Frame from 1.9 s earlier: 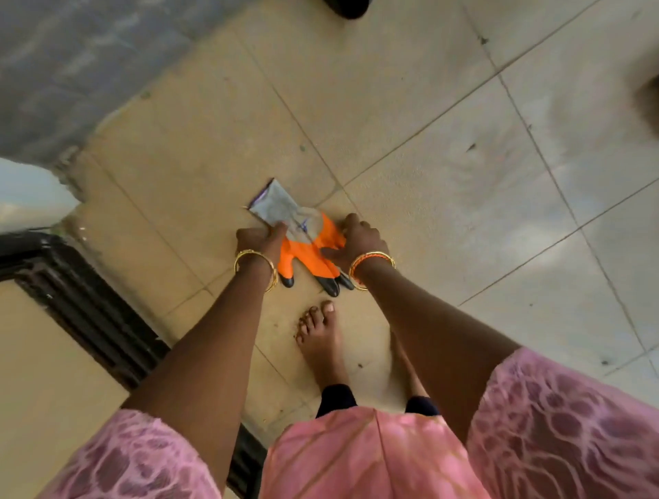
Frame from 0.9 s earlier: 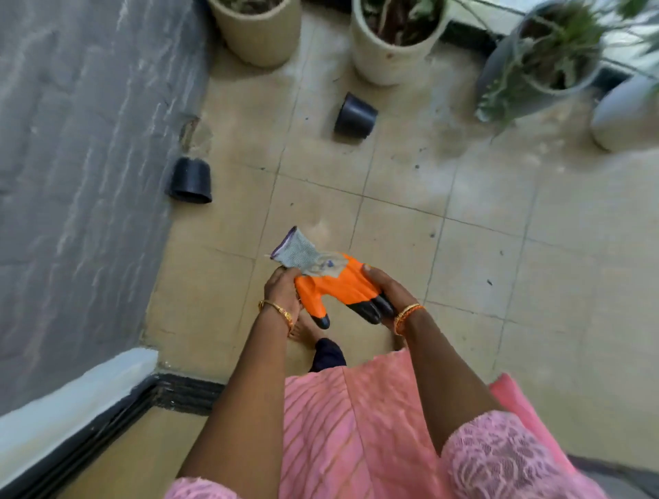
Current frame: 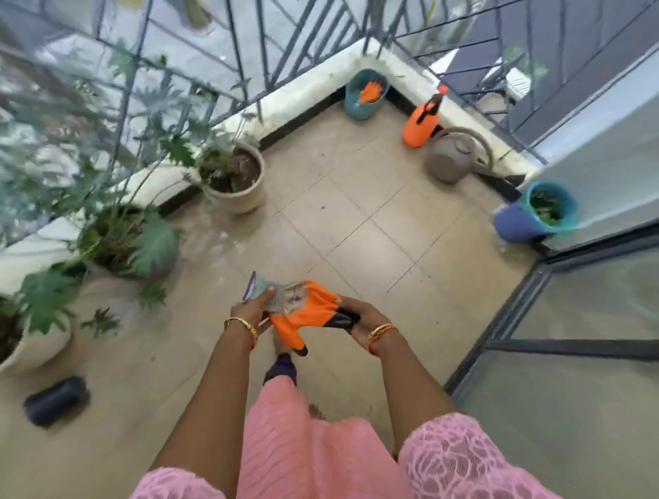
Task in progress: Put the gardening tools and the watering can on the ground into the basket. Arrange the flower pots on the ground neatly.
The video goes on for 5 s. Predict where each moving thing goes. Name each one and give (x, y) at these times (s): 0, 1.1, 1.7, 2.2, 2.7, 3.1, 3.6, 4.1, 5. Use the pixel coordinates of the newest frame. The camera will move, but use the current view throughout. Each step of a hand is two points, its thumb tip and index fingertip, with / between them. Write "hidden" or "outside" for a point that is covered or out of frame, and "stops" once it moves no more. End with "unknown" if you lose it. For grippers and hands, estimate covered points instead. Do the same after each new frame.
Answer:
orange and grey gardening glove: (302, 303) (412, 63) (405, 34) (377, 78) (366, 89) stops
left hand: (278, 283)/(270, 286) (387, 57)/(387, 53) (387, 46)/(383, 42) (366, 83)/(370, 78) (363, 95)/(361, 98) (371, 89)/(365, 95) (373, 109)/(363, 117) (375, 163)/(365, 174) (211, 321)/(201, 334)
right hand: (336, 305)/(329, 300) (442, 57)/(439, 47) (426, 9)/(418, 7) (389, 61)/(383, 62) (381, 76)/(376, 74) (382, 70)/(386, 78) (376, 94)/(375, 96) (374, 139)/(364, 143) (196, 295)/(188, 297)

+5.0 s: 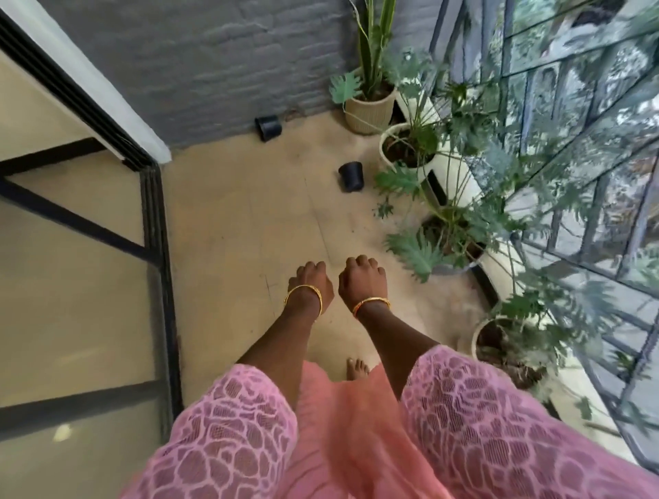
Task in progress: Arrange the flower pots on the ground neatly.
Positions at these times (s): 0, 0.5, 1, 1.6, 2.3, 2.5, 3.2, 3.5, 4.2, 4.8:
small black plastic pot: (269, 128) (269, 128) (269, 128) (269, 128) (271, 132) (271, 134) (284, 131) (297, 170) (316, 331) outside
left hand: (322, 272)/(319, 263) (270, 159)/(271, 157) (241, 90)/(244, 99) (249, 116)/(252, 118) (254, 131)/(261, 128) (260, 127)/(258, 126) (275, 113)/(276, 119) (292, 148)/(291, 152) (319, 315)/(324, 317) outside
right hand: (347, 269)/(351, 263) (304, 157)/(308, 155) (276, 89)/(276, 90) (266, 108)/(270, 105) (274, 132)/(281, 125) (278, 131)/(283, 128) (291, 137)/(289, 142) (296, 177)/(292, 181) (292, 344)/(293, 352) outside

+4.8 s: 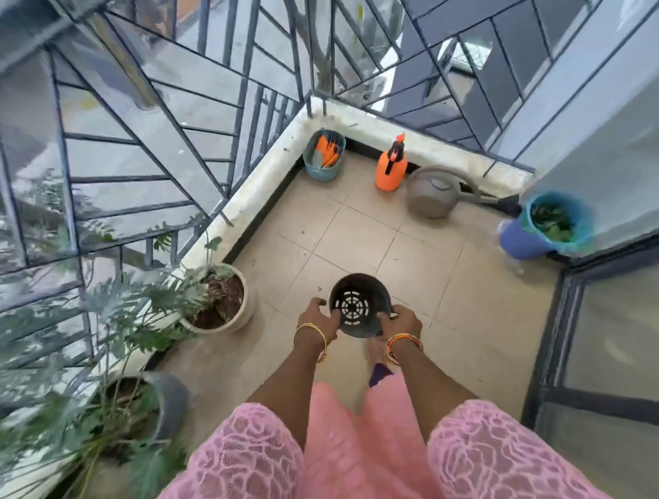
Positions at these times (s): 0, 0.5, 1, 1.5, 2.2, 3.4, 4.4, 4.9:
small black plastic pot: (359, 305) (302, 222) (258, 239) (249, 257) stops
left hand: (337, 306)/(326, 303) (291, 242)/(287, 240) (250, 254)/(253, 258) (260, 268)/(257, 263) (263, 266)/(261, 267) (260, 492)/outside outside outside
right hand: (380, 314)/(384, 310) (322, 225)/(321, 224) (273, 236)/(274, 233) (263, 255)/(262, 251) (268, 247)/(273, 249) (251, 465)/(232, 455) outside outside

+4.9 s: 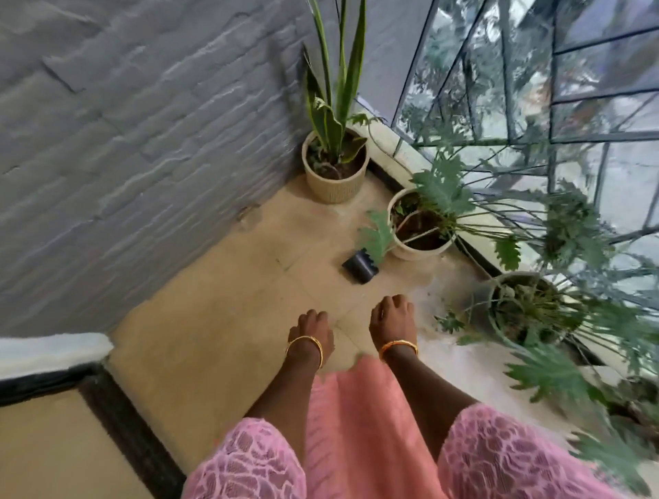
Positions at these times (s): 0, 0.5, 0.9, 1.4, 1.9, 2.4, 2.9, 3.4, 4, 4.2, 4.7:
small black plastic pot: (360, 266) (360, 266) (360, 263) (333, 297) (355, 358) outside outside outside outside outside outside
left hand: (326, 325)/(323, 316) (314, 279)/(313, 286) (324, 274)/(322, 283) (321, 291)/(317, 288) (342, 354)/(340, 347) outside/(460, 496) outside outside outside outside outside
right hand: (380, 307)/(383, 307) (351, 255)/(371, 259) (357, 265)/(369, 268) (348, 305)/(350, 299) (371, 374)/(372, 375) outside outside outside outside outside outside

